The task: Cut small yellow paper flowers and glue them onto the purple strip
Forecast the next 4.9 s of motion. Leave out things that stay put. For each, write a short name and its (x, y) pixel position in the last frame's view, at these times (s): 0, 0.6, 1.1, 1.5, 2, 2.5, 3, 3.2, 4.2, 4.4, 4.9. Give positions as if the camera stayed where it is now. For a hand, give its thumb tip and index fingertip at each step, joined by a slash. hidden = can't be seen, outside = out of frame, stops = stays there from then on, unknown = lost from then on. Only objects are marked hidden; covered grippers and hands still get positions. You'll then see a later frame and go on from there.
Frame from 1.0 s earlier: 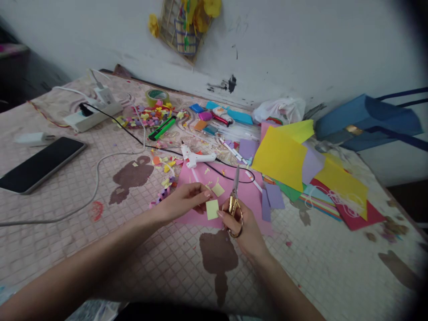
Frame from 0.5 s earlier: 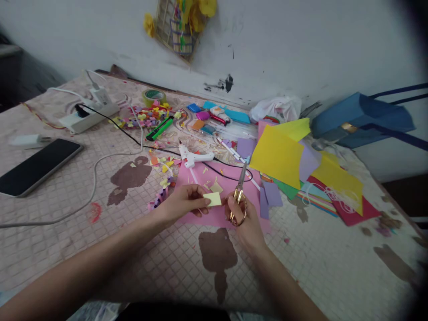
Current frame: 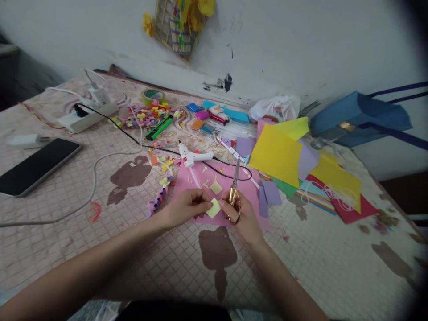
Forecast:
gold-handled scissors: (233, 192) (230, 194) (235, 194) (239, 193) (235, 193) (237, 191) (217, 207) (211, 210) (212, 209) (214, 207) (217, 205)
small pale yellow paper square: (213, 209) (211, 196) (212, 198) (216, 205) (213, 206) (211, 204) (199, 178) (197, 175) (197, 175) (199, 178) (204, 184)
left hand: (215, 205)/(210, 208) (213, 196)/(206, 199) (213, 199)/(206, 203) (219, 211)/(213, 212) (217, 204)/(212, 205) (215, 204)/(211, 202) (200, 180)/(199, 181) (196, 177)/(197, 177) (197, 178)/(197, 178) (201, 182)/(202, 181) (206, 188)/(204, 190)
right hand: (222, 200)/(224, 201) (218, 205)/(222, 206) (218, 206)/(223, 205) (222, 202)/(228, 203) (218, 205)/(223, 203) (222, 201)/(226, 202) (232, 215)/(209, 227) (226, 220)/(206, 232) (227, 218)/(205, 230) (229, 213)/(208, 228) (231, 212)/(213, 227)

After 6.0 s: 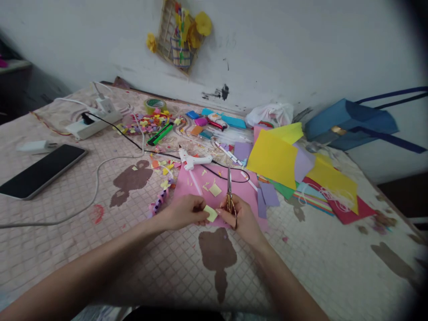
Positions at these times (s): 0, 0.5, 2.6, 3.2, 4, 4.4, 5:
gold-handled scissors: (229, 198) (235, 195) (242, 204) stops
small pale yellow paper square: (211, 213) (207, 217) (200, 216) (200, 216) (201, 216) (201, 210) (203, 202)
white hot glue gun: (192, 160) (192, 160) (188, 161) (211, 132) (197, 144) stops
left hand: (212, 215)/(207, 217) (209, 216)/(203, 219) (196, 213)/(194, 218) (196, 213)/(195, 217) (197, 213)/(197, 216) (198, 208)/(196, 212) (199, 203)/(200, 198)
right hand: (218, 211)/(223, 208) (234, 200)/(237, 200) (199, 166)/(197, 161) (215, 141)/(216, 138) (202, 154)/(205, 145) (215, 155)/(215, 150) (205, 206)/(212, 210)

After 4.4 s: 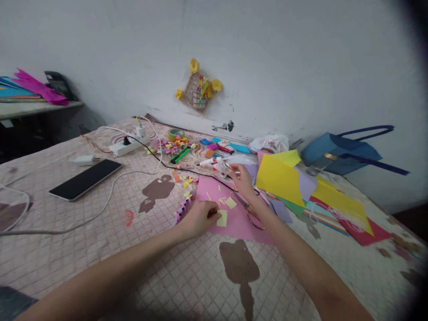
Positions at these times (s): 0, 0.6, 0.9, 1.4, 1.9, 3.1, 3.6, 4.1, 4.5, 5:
small pale yellow paper square: (221, 218) (224, 209) (222, 200) (231, 215) (230, 210) (226, 210) stops
left hand: (219, 216)/(216, 220) (221, 210)/(220, 206) (218, 200)/(219, 200) (227, 216)/(234, 217) (232, 216)/(227, 215) (232, 215)/(227, 218) stops
right hand: (231, 170)/(229, 167) (227, 211)/(232, 217) (236, 205)/(233, 211) (235, 209)/(234, 214) (236, 207)/(233, 214) (232, 212)/(233, 217) (235, 208)/(234, 216) (230, 212)/(232, 217) (231, 212)/(233, 218) (235, 208)/(233, 217)

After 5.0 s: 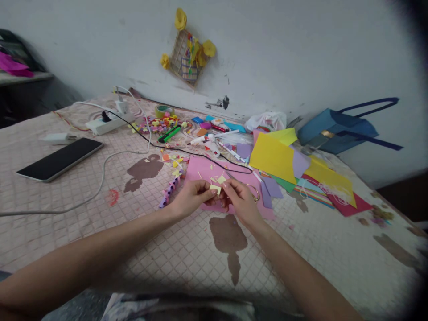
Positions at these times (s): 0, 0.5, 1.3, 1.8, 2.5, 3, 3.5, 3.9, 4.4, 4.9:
left hand: (220, 191)/(215, 197) (221, 193)/(216, 199) (221, 190)/(216, 197) (215, 185)/(210, 190) (205, 185)/(206, 183) (212, 184)/(214, 179) (219, 191)/(218, 192) (219, 189)/(212, 188) (218, 190)/(212, 181) (219, 193)/(215, 191)
right hand: (224, 184)/(222, 193) (220, 188)/(222, 194) (221, 187)/(224, 194) (220, 189)/(220, 197) (218, 191)/(221, 190) (221, 184)/(222, 187) (221, 186)/(221, 190) (223, 183)/(221, 192) (218, 189)/(220, 193) (222, 186)/(221, 191)

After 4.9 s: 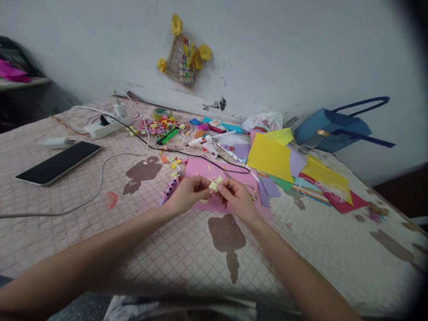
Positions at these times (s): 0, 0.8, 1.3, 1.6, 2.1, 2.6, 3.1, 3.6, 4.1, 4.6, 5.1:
gold-handled scissors: (246, 188) (246, 188) (246, 188) (246, 188) (246, 188) (246, 188) (246, 188) (246, 188) (239, 185) (227, 182) (229, 182)
left hand: (217, 193)/(213, 191) (217, 191)/(213, 193) (215, 190)/(211, 193) (216, 191)/(212, 192) (216, 191)/(211, 195) (216, 191)/(211, 196) (218, 195)/(214, 201) (215, 188)/(211, 194) (208, 181)/(204, 186) (216, 189)/(210, 194) (218, 191)/(213, 194)
right hand: (219, 186)/(219, 192) (218, 188)/(218, 192) (219, 186)/(217, 192) (218, 187)/(218, 193) (217, 188)/(217, 195) (216, 190)/(218, 196) (217, 190)/(220, 196) (214, 193)/(216, 199) (239, 188)/(249, 190) (219, 192)/(220, 192) (217, 192)/(222, 195)

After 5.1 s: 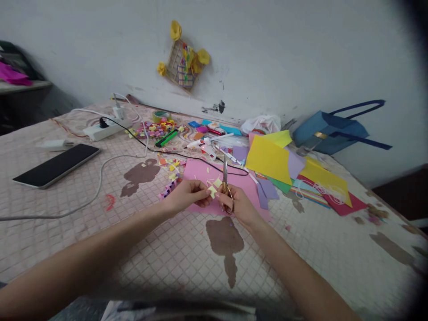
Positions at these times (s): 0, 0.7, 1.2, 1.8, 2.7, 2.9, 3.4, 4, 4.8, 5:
gold-handled scissors: (225, 185) (225, 183) (223, 184) (212, 192) (210, 193) (211, 193) (211, 193) (212, 193) (221, 189) (222, 190)
small pale yellow paper square: (212, 191) (211, 190) (212, 196) (203, 175) (202, 174) (202, 174) (201, 174) (201, 174) (215, 198) (216, 202)
left hand: (215, 193)/(211, 197) (214, 192)/(209, 196) (214, 194)/(208, 196) (203, 175)/(198, 178) (202, 174)/(198, 178) (202, 174)/(197, 177) (202, 174)/(198, 178) (202, 174)/(197, 177) (204, 200)/(206, 196) (199, 203)/(202, 202)
right hand: (215, 194)/(220, 197) (215, 193)/(218, 198) (215, 192)/(218, 198) (212, 197)/(216, 210) (211, 199)/(218, 210) (211, 199)/(219, 210) (212, 198)/(217, 210) (212, 200)/(219, 210) (218, 200)/(220, 202) (220, 198)/(223, 202)

